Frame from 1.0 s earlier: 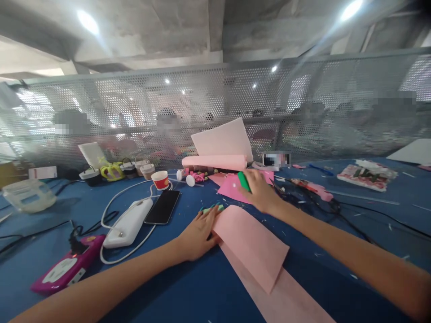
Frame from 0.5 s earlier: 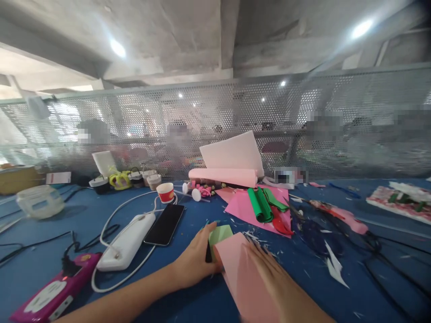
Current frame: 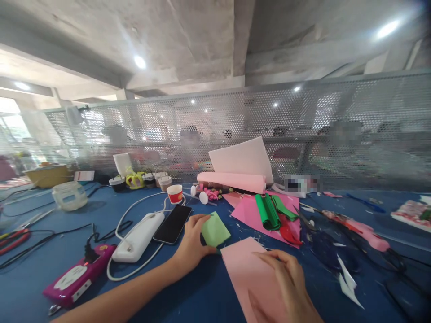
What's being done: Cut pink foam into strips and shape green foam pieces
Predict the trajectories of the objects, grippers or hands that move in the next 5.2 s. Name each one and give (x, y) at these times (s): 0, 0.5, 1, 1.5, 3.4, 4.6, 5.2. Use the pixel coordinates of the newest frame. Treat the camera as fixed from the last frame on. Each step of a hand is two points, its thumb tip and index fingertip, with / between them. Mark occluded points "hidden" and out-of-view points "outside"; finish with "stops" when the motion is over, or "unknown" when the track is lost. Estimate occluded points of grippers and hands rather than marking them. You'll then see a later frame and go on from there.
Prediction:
light pink foam sheet: (253, 283) (269, 311) (261, 292) (256, 278) (259, 272) (259, 281) (257, 289)
dark green foam roll: (267, 212) (267, 212) (267, 212) (267, 212) (267, 212) (267, 212) (258, 215)
folded light green foam: (215, 230) (235, 202) (238, 206) stops
left hand: (213, 248)/(211, 218) (232, 216)/(227, 197) (223, 214)/(228, 211) (226, 237)/(226, 213) (238, 305)/(254, 250) (235, 282)/(255, 268) (227, 274)/(257, 271)
right hand: (257, 295)/(257, 255) (266, 281)/(260, 268) (263, 268)/(261, 249) (267, 252)/(261, 238) (265, 273)/(258, 248) (276, 238)/(268, 226) (281, 236)/(271, 224)

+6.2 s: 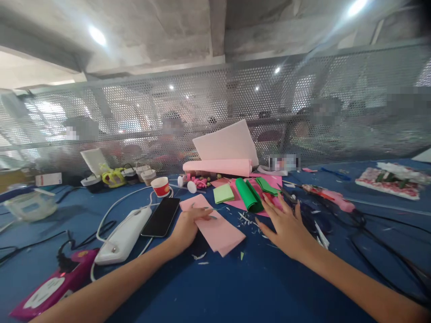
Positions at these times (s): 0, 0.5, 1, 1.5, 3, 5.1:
folded light green foam: (224, 193) (224, 193) (226, 193) (222, 219) (223, 208) (207, 184)
blue-handled scissors: (304, 210) (304, 210) (304, 210) (304, 210) (297, 208) (275, 226)
left hand: (199, 223)/(215, 211) (208, 210)/(213, 194) (235, 199)/(227, 179) (223, 217)/(232, 217) (228, 212)/(216, 195) (219, 195)/(213, 177)
right hand: (259, 220)/(260, 200) (248, 237)/(237, 213) (258, 225)/(252, 209) (251, 227)/(257, 242) (295, 213)/(307, 216) (264, 214)/(257, 230)

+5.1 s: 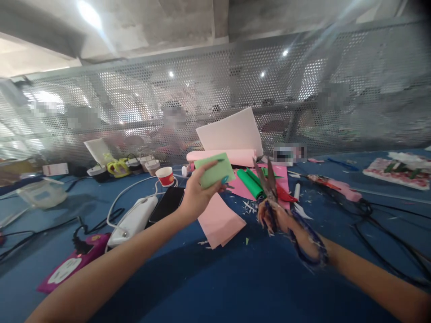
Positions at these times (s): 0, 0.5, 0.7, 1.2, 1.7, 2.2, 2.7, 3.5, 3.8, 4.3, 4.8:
folded light green foam: (215, 170) (212, 159) (211, 160) (215, 162) (221, 165) (224, 170) stops
blue-handled scissors: (281, 213) (272, 213) (268, 213) (257, 213) (261, 215) (260, 217) stops
left hand: (225, 182)/(218, 165) (222, 173)/(214, 148) (223, 173)/(214, 148) (227, 175)/(219, 150) (230, 178)/(223, 151) (234, 186)/(228, 158) (235, 187)/(230, 159) (235, 188)/(230, 159) (236, 188)/(228, 156) (237, 188)/(225, 152) (235, 189)/(222, 153)

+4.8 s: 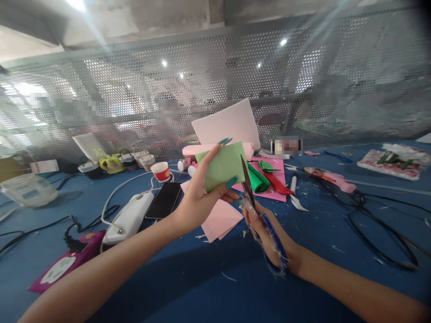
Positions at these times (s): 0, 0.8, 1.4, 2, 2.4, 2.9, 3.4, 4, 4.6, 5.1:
folded light green foam: (222, 166) (222, 166) (223, 167) (223, 167) (223, 166) (222, 167) (223, 167) (226, 172) (229, 175) (229, 175)
left hand: (232, 184)/(218, 147) (232, 184)/(218, 147) (232, 184)/(218, 147) (233, 183)/(218, 147) (232, 184)/(218, 147) (231, 183)/(218, 148) (232, 183)/(219, 148) (236, 189)/(223, 152) (237, 192)/(224, 156) (237, 192)/(225, 156)

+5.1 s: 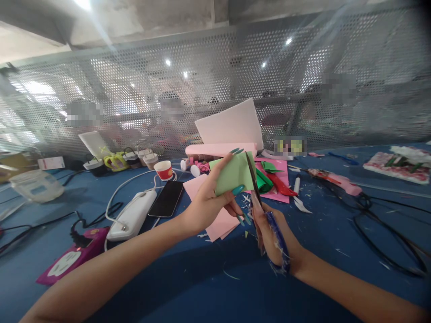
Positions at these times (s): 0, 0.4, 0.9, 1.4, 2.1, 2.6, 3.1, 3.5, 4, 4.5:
folded light green foam: (232, 174) (232, 173) (224, 174) (232, 197) (233, 196) (232, 191) (231, 191) (228, 188) stops
blue-handled scissors: (265, 214) (264, 213) (269, 199) (260, 200) (282, 209) stops
light green foam strip: hidden hidden (233, 201) hidden hidden hidden (242, 184) (242, 189) (244, 194) (245, 194)
left hand: (241, 192)/(229, 155) (239, 191)/(228, 155) (229, 186)/(221, 158) (230, 205)/(232, 179) (229, 197)/(231, 193) (222, 195)/(226, 184) (223, 195)/(226, 184) (244, 211)/(242, 188) (237, 201)/(240, 201) (238, 210)/(235, 201)
right hand: (251, 203)/(251, 220) (251, 204)/(250, 221) (256, 192)/(266, 214) (258, 199)/(269, 203) (238, 205)/(244, 198) (243, 195)/(239, 192) (246, 192)/(244, 194) (244, 194)/(246, 196) (246, 189)/(255, 188) (246, 191)/(250, 187)

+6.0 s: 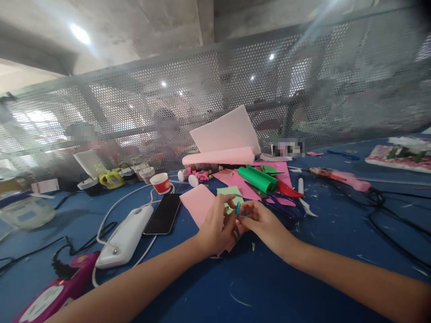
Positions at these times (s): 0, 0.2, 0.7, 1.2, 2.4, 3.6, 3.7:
light green foam strip: (238, 205) (241, 207) (244, 202) (252, 222) (252, 197) (290, 176) (290, 168)
left hand: (233, 213)/(236, 199) (236, 217)/(241, 205) (242, 231)/(251, 208) (255, 276)/(265, 225) (235, 206)/(235, 213) stops
right hand: (237, 215)/(240, 209) (240, 209)/(241, 201) (257, 193)/(241, 189) (256, 182)/(253, 180) (255, 182)/(252, 182) (270, 167)/(267, 182) (269, 167)/(266, 179)

